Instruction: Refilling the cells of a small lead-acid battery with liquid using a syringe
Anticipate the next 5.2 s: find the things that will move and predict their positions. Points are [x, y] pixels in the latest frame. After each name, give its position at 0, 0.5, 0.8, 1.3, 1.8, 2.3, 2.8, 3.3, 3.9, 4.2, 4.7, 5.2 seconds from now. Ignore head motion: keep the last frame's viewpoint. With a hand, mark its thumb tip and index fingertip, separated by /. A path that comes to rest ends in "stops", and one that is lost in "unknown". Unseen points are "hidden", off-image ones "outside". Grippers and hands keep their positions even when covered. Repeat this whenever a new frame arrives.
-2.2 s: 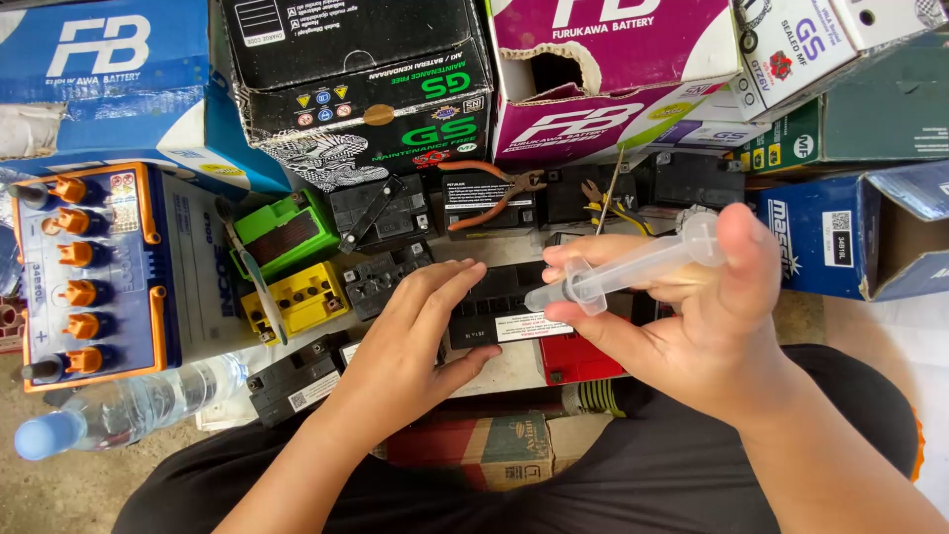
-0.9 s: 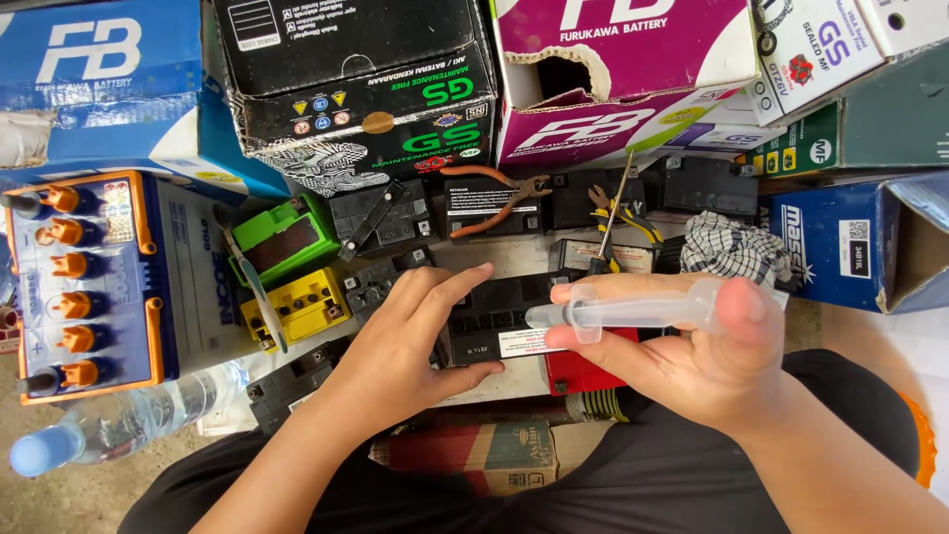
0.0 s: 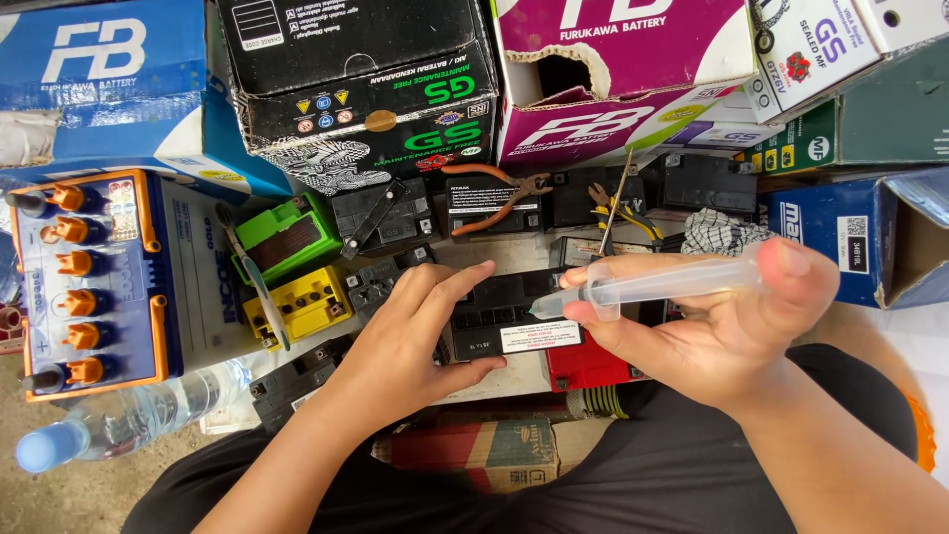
right hand: [665, 310]/[599, 281] [588, 314]/[730, 271] [582, 312]/[735, 265] [595, 322]/[728, 269] [592, 317]/[734, 268] [600, 315]/[740, 266] [598, 318]/[731, 278] [599, 318]/[727, 273] [600, 318]/[719, 274] [594, 316]/[718, 276] [598, 314]/[716, 269] [602, 313]/[716, 262]

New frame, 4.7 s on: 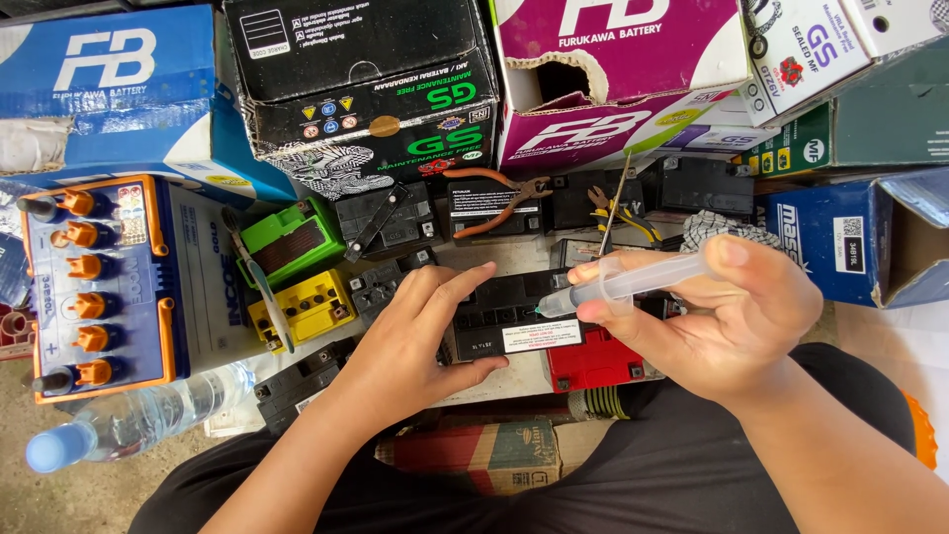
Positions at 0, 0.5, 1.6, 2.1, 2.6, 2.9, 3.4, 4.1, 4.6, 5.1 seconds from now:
right hand: [599, 312]/[714, 265] [604, 310]/[714, 258] [601, 311]/[715, 257] [604, 313]/[712, 255] [607, 313]/[711, 255] [611, 313]/[706, 250] [610, 314]/[706, 246] stops

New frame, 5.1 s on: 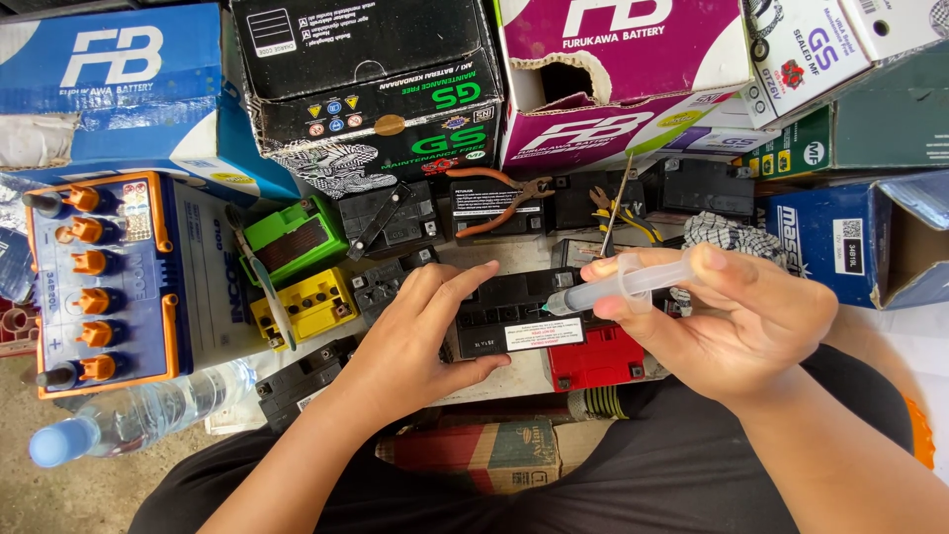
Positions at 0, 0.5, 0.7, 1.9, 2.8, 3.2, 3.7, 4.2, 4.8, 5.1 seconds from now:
clear plastic syringe with needle: [618, 286] [619, 286] [619, 286] [614, 289] [608, 292] [597, 289] [599, 312] [725, 429] [919, 449] outside
left hand: [496, 361]/[493, 265] [496, 359]/[493, 266] [496, 360]/[493, 266] [497, 360]/[494, 266] [498, 360]/[495, 266] [498, 362]/[492, 266] [497, 372]/[485, 278] [528, 398]/[483, 312] outside/[883, 521] [927, 527]/outside
right hand: [616, 310]/[701, 243] [615, 308]/[702, 241] [615, 309]/[703, 241] [613, 307]/[689, 301] [597, 303]/[635, 259] [601, 304]/[653, 259] [595, 321]/[661, 284] [679, 437]/[824, 455] [817, 477]/[929, 501] [932, 494]/outside

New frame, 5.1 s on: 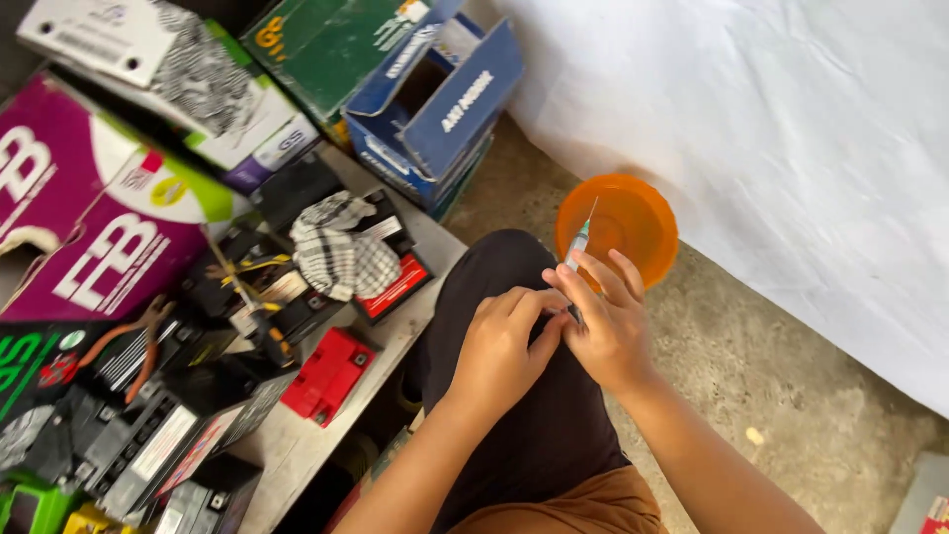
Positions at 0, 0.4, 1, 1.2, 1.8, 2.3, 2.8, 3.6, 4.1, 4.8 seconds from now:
clear plastic syringe with needle: [575, 254] [649, 234] [629, 242] [623, 238] stops
left hand: [560, 318]/[563, 305] [630, 274]/[637, 272] [616, 279]/[619, 275] [612, 276]/[613, 270] [610, 272]/[606, 268] [623, 266]/[615, 269] [624, 269]/[613, 271] [624, 274]/[609, 274] [624, 275]/[606, 277] [627, 276]/[605, 283]
right hand: [563, 288]/[558, 264] [662, 256]/[671, 242] [628, 245]/[617, 257] [622, 240]/[612, 253] [620, 222]/[610, 239] [628, 215]/[616, 235] [625, 214]/[612, 234] [628, 213]/[613, 231] [630, 212]/[613, 229] [636, 214]/[618, 230]

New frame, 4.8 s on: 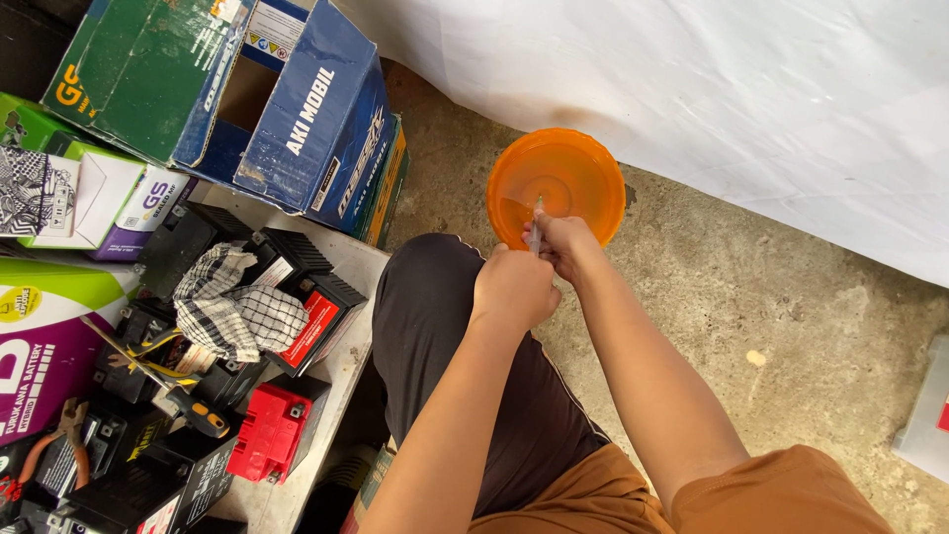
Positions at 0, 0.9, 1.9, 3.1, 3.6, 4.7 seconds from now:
right hand: [541, 206]/[529, 228] [539, 198]/[528, 220] [546, 195]/[533, 214] stops

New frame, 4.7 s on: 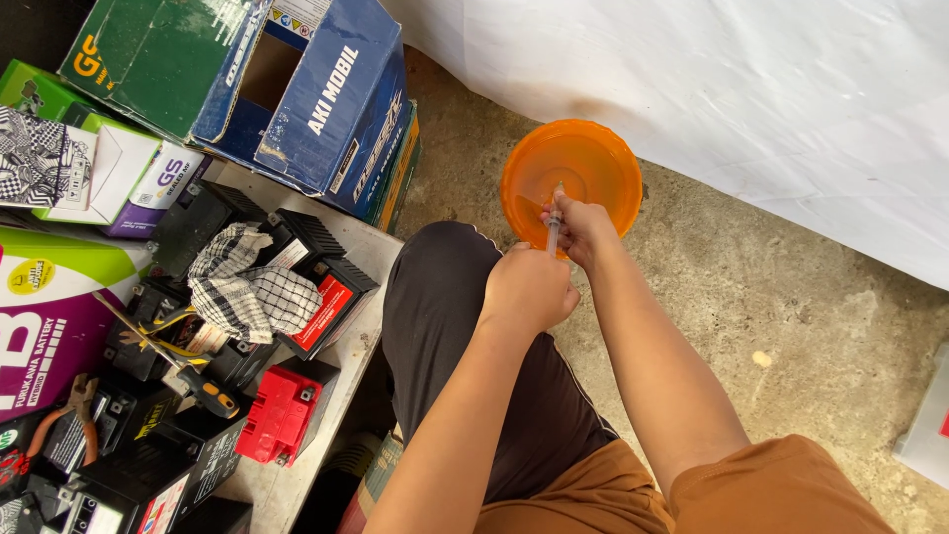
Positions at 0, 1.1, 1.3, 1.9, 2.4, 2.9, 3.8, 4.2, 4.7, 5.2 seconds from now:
clear plastic syringe with needle: [553, 230] [556, 232] [556, 232] [562, 237] [526, 290] [358, 448] outside outside outside outside
left hand: [561, 285]/[545, 293] [565, 290]/[548, 291] [565, 290]/[549, 291] [570, 294]/[554, 300] [516, 391]/[513, 344] outside outside outside outside outside
right hand: [564, 190]/[550, 208] [565, 192]/[554, 211] [566, 192]/[555, 212] [568, 194]/[555, 216] [544, 235]/[526, 258] [390, 396]/[357, 388] outside outside outside outside

